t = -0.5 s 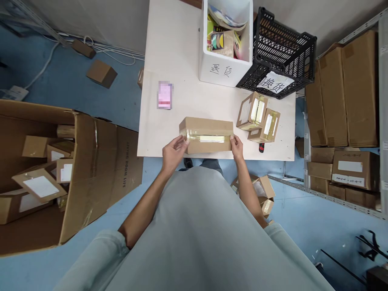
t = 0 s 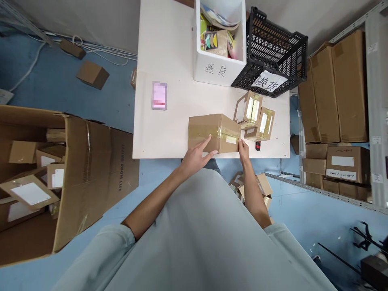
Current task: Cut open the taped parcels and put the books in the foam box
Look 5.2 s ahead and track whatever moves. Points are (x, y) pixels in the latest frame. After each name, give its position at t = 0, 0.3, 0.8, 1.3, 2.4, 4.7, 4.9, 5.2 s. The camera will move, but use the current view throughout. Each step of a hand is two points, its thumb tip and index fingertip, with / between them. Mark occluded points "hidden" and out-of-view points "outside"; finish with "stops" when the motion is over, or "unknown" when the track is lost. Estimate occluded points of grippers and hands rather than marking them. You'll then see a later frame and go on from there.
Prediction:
long taped cardboard parcel: (214, 133) (203, 133) (181, 136) (180, 136) (199, 142) (208, 130) (194, 136) (197, 136)
red and black utility knife: (258, 145) (258, 145) (258, 145) (258, 145) (258, 145) (254, 138) (248, 141) (234, 136)
left hand: (215, 151)/(211, 135) (189, 136)/(182, 135) (155, 138)/(157, 144) (154, 138)/(155, 148) (181, 144)/(178, 142) (210, 127)/(198, 122) (180, 133)/(170, 132) (178, 132)/(175, 131)
right hand: (240, 138)/(234, 139) (226, 135)/(224, 136) (199, 137)/(200, 131) (196, 135)/(198, 130) (222, 140)/(220, 138) (253, 140)/(258, 135) (248, 138)/(248, 137) (234, 131)/(230, 134)

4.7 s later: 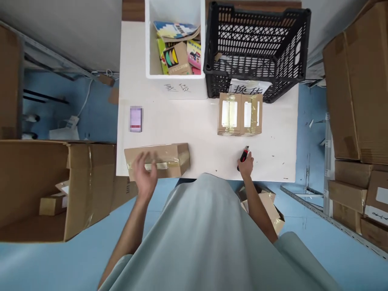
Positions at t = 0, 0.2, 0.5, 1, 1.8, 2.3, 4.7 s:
long taped cardboard parcel: (159, 161) (156, 162) (156, 163) (162, 153) (158, 153) (160, 152) (166, 150)
red and black utility knife: (244, 156) (225, 163) (182, 165) (155, 155) (109, 159) (103, 158) hidden
left hand: (156, 160)/(148, 153) (134, 164)/(131, 160) (132, 162)/(135, 159) (143, 157)/(142, 144) (142, 157)/(145, 148) (145, 156)/(147, 147) (140, 148)/(139, 148)
right hand: (239, 160)/(249, 152) (226, 161)/(231, 157) (194, 159)/(198, 158) (187, 151)/(193, 149) (143, 157)/(153, 153) (144, 155)/(150, 152) unknown

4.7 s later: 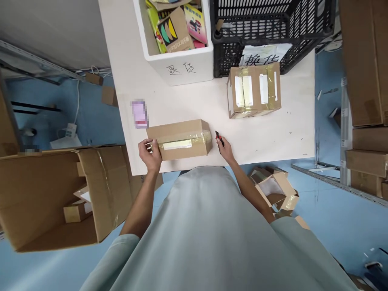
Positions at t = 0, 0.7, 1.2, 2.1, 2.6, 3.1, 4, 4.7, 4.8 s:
long taped cardboard parcel: (179, 140) (175, 141) (168, 141) (173, 138) (173, 140) (178, 139) (179, 141) (173, 138) (172, 139)
red and black utility knife: hidden (202, 144) (191, 151) (157, 146) (157, 154) (159, 165) (168, 160) (204, 141) (204, 140)
left hand: (154, 141)/(152, 141) (158, 145)/(161, 138) (149, 134)/(150, 123) (159, 132)/(161, 123) (158, 133)/(162, 125) (159, 132)/(161, 124) (158, 133)/(157, 127) (192, 133)/(196, 133) (192, 133)/(196, 133)

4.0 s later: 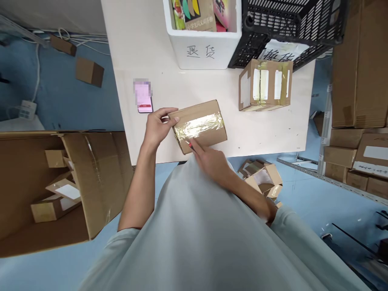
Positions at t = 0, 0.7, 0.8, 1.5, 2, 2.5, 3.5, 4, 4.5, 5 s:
long taped cardboard parcel: (199, 127) (197, 123) (196, 124) (196, 125) (196, 123) (197, 128) (182, 134) (207, 129) (204, 125) (204, 125)
red and black utility knife: (191, 145) (228, 129) (228, 128) (226, 128) (224, 124) (228, 139) (222, 136) (239, 129) (192, 130) (190, 126)
left hand: (180, 117)/(177, 110) (217, 120)/(220, 120) (218, 119)/(220, 120) (219, 119)/(221, 120) (217, 120)/(220, 119) (216, 125)/(219, 122) (165, 142)/(158, 131) (187, 135)/(179, 122) (184, 131)/(184, 123) (184, 130)/(184, 122)
right hand: (199, 152)/(191, 138) (229, 132)/(227, 121) (228, 130)/(227, 120) (228, 135)/(229, 126) (229, 135)/(227, 127) (233, 145)/(230, 139) (219, 128)/(220, 131) (235, 133)/(235, 128) (191, 132)/(194, 127) (192, 128)/(193, 125)

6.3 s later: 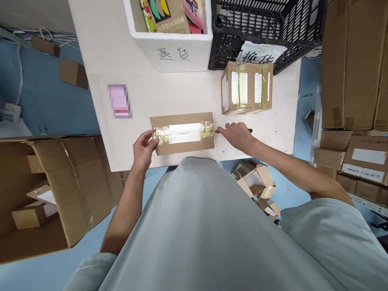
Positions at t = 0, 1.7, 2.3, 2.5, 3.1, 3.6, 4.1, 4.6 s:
long taped cardboard parcel: (183, 133) (172, 135) (178, 140) (179, 137) (170, 140) (170, 139) (172, 144) (173, 143)
red and black utility knife: (228, 131) (211, 138) (161, 142) (167, 140) (157, 154) (151, 148) (154, 166) (159, 169)
left hand: (159, 138)/(154, 131) (147, 138)/(147, 131) (162, 141)/(166, 137) (164, 141)/(167, 135) (151, 131)/(156, 122) (153, 130)/(156, 121) (152, 133)/(156, 125) (152, 134)/(155, 125)
right hand: (230, 133)/(222, 132) (207, 138)/(204, 136) (161, 146)/(159, 138) (165, 143)/(165, 135) (151, 157)/(158, 144) (144, 151)/(154, 143) (150, 173)/(158, 164) (153, 172)/(157, 162)

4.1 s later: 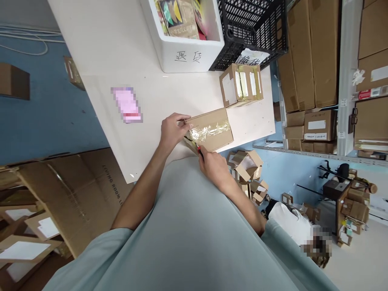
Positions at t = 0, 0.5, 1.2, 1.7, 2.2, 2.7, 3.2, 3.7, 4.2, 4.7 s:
long taped cardboard parcel: (209, 131) (210, 131) (211, 134) (215, 126) (214, 125) (215, 125) (219, 120) (215, 121) (216, 127) (216, 127)
red and black utility knife: (200, 152) (207, 153) (199, 155) (213, 137) (204, 139) (205, 143) (240, 128) (237, 122) (237, 125) (237, 127)
left hand: (191, 125)/(191, 118) (191, 125)/(190, 117) (196, 123)/(193, 118) (201, 122)/(192, 118) (197, 122)/(192, 117) (200, 121)/(193, 119) (227, 117)/(227, 110) (232, 120)/(234, 115) (233, 122)/(233, 120) (231, 126)/(235, 121)
right hand: (201, 157)/(200, 151) (205, 155)/(200, 149) (208, 155)/(194, 151) (214, 139)/(207, 129) (207, 142)/(201, 132) (213, 144)/(202, 137) (239, 129)/(236, 128) (239, 123)/(234, 117) (241, 129)/(237, 125) (242, 133)/(239, 128)

